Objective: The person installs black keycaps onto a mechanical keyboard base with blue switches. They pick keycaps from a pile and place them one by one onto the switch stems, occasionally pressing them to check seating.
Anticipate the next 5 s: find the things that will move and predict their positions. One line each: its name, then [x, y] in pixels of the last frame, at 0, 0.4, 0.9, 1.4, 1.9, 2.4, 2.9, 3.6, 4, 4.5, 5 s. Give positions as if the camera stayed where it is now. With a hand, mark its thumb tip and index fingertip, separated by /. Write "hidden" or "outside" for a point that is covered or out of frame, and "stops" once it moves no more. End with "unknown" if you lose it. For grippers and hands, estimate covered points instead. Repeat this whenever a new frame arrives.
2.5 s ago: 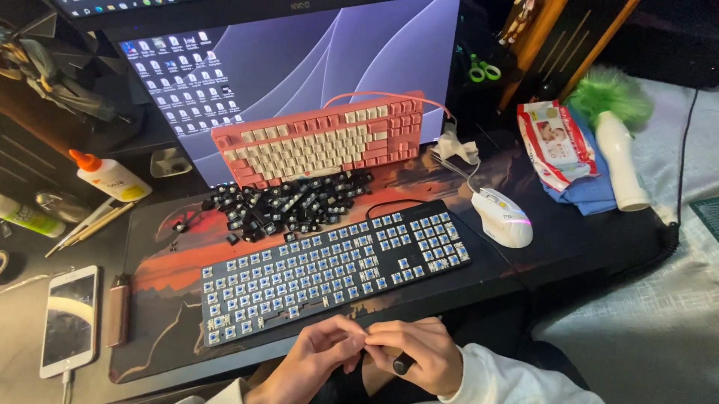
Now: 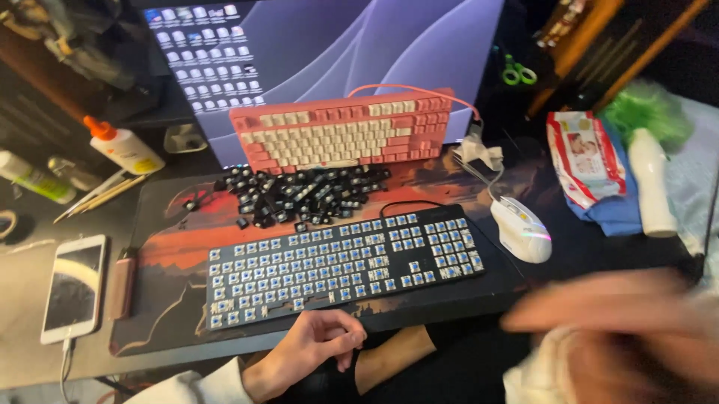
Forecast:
black-handled screwdriver: hidden [402, 368] [407, 358] [446, 276] [433, 247] [486, 249] [481, 253] [461, 226] [447, 225] [444, 225] [432, 226]

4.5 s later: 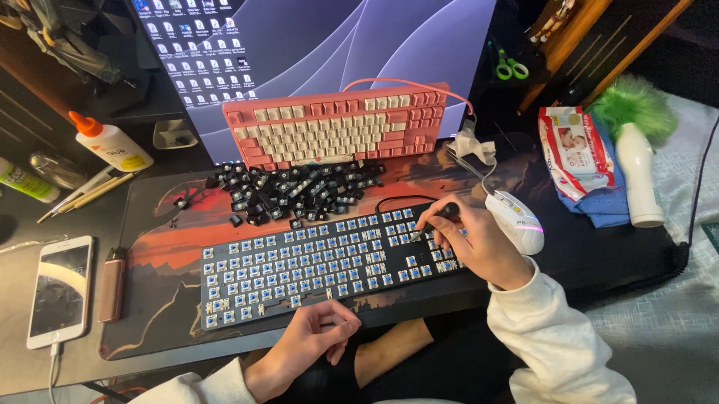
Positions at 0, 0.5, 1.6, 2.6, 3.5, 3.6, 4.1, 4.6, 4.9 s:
black-handled screwdriver: [440, 218] [428, 219] [424, 207] [427, 220] [431, 220] [441, 221] [441, 222] [435, 217] [435, 218]
left hand: [357, 321]/[355, 329] [357, 321]/[355, 329] [357, 322]/[356, 330] [165, 234]/[164, 225] [169, 230]/[169, 227] [167, 230]/[168, 227] [172, 227]/[177, 221] [250, 260]/[252, 255] [287, 292]/[287, 291]
right hand: [430, 220]/[429, 221] [411, 231]/[417, 197] [420, 219]/[406, 191] [423, 221]/[412, 182] [410, 216]/[415, 206] [410, 212]/[421, 205] [408, 224]/[420, 211] [407, 225]/[418, 194] [418, 221]/[414, 201]

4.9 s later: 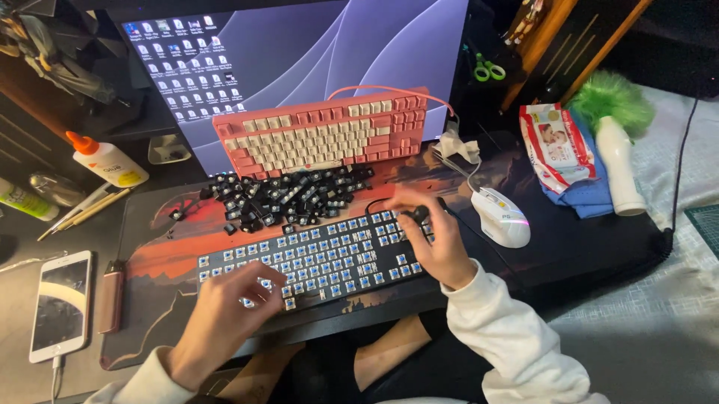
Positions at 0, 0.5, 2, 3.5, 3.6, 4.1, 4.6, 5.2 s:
black-handled screwdriver: [418, 215] [423, 225] [455, 206] [449, 195] [450, 195] [459, 185] [455, 194] [460, 230]
left hand: [280, 294]/[280, 293] [327, 332]/[334, 330] [318, 313]/[329, 271] [319, 312]/[330, 272] [319, 313]/[329, 272] [306, 313]/[317, 278] [291, 320]/[304, 284] [292, 321]/[304, 286]
right hand: [403, 219]/[398, 200] [401, 231]/[406, 217] [441, 210]/[441, 212] [435, 211]/[434, 211] [435, 210]/[434, 211] [438, 201]/[439, 205] [432, 207]/[433, 211] [437, 240]/[434, 238]

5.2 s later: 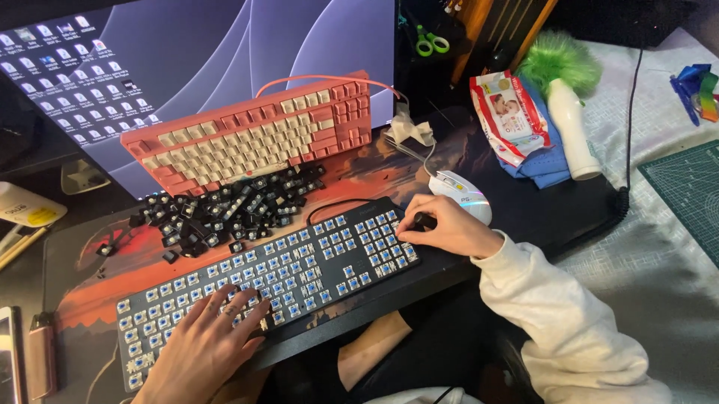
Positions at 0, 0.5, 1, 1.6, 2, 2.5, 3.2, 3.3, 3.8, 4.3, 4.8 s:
black-handled screwdriver: [421, 222] [419, 226] [419, 229] [413, 228] [428, 207] [423, 208] [414, 210] [405, 214] [418, 206] hidden hidden
left hand: [258, 344]/[265, 306] [261, 341]/[268, 304] [260, 342]/[267, 306] [261, 341]/[268, 305] [259, 342]/[267, 303] [259, 342]/[267, 304] [260, 341]/[267, 303] [260, 342]/[267, 302] [287, 308]/[275, 283] [385, 177]/[389, 155] [402, 293]/[403, 289]
right hand: [398, 236]/[395, 234] [397, 237]/[395, 236] [397, 237]/[396, 236] [397, 235]/[401, 238] [423, 212]/[414, 206] [415, 212]/[416, 210] [396, 227]/[401, 202] [393, 229]/[394, 208] [399, 211]/[399, 206] [408, 183]/[392, 218] [413, 203]/[394, 228]

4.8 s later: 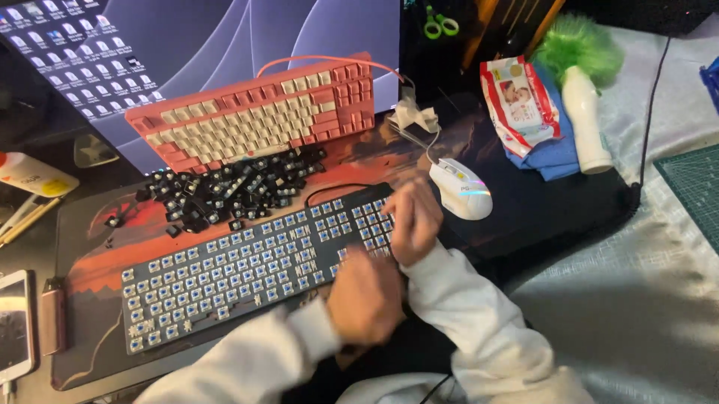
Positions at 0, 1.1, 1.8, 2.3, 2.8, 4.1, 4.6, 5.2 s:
black-handled screwdriver: hidden hidden [419, 195] [422, 194] [422, 194] [410, 202] [406, 202] [422, 192]
left hand: [390, 280]/[392, 276] [388, 372]/[368, 360] [364, 195]/[377, 186] [408, 189]/[425, 166] [413, 190]/[427, 168] [430, 214]/[428, 176] [423, 212]/[423, 186] [333, 199]/[335, 182]
right hand: [402, 191]/[384, 216] [387, 331]/[366, 305] [412, 201]/[404, 195] [417, 202]/[413, 203] [419, 201]/[417, 204] [397, 207]/[407, 196] [401, 210]/[407, 197] [399, 214]/[418, 196]

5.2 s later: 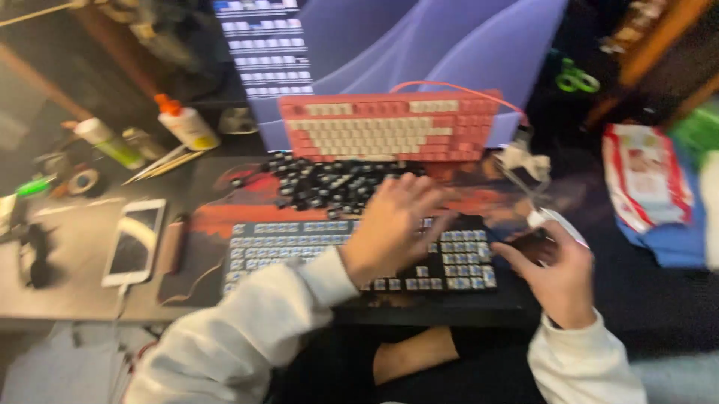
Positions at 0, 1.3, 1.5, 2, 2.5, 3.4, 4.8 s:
black-handled screwdriver: [526, 237] [540, 277] [535, 277] [449, 274] [436, 271] [435, 278] [232, 247]
left hand: [444, 215]/[451, 200] [237, 200]/[236, 196] [237, 200]/[237, 197] [241, 258]/[241, 259] [243, 286]/[244, 283] [242, 291]/[244, 288] [224, 295]/[232, 277]
right hand: [494, 251]/[519, 240] [522, 277]/[526, 267] [514, 280]/[517, 267] [427, 279]/[423, 277] [415, 278]/[411, 277] [414, 285]/[409, 284] [222, 262]/[217, 258]

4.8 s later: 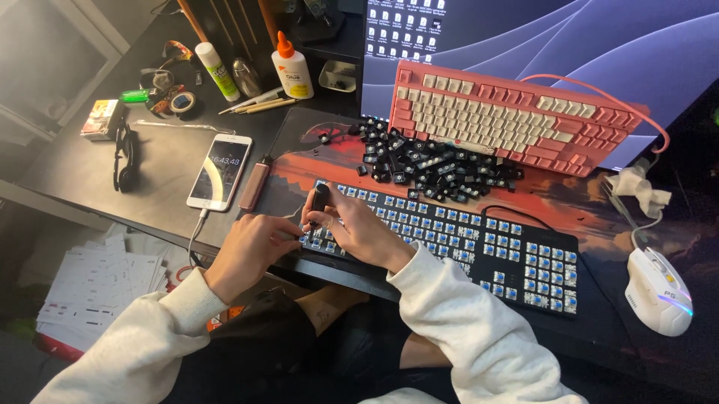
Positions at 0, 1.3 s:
black-handled screwdriver: [318, 202] [291, 218]
left hand: [289, 245]/[298, 230] [295, 226]/[300, 187]
right hand: [306, 214]/[301, 209] [287, 233]/[283, 210]

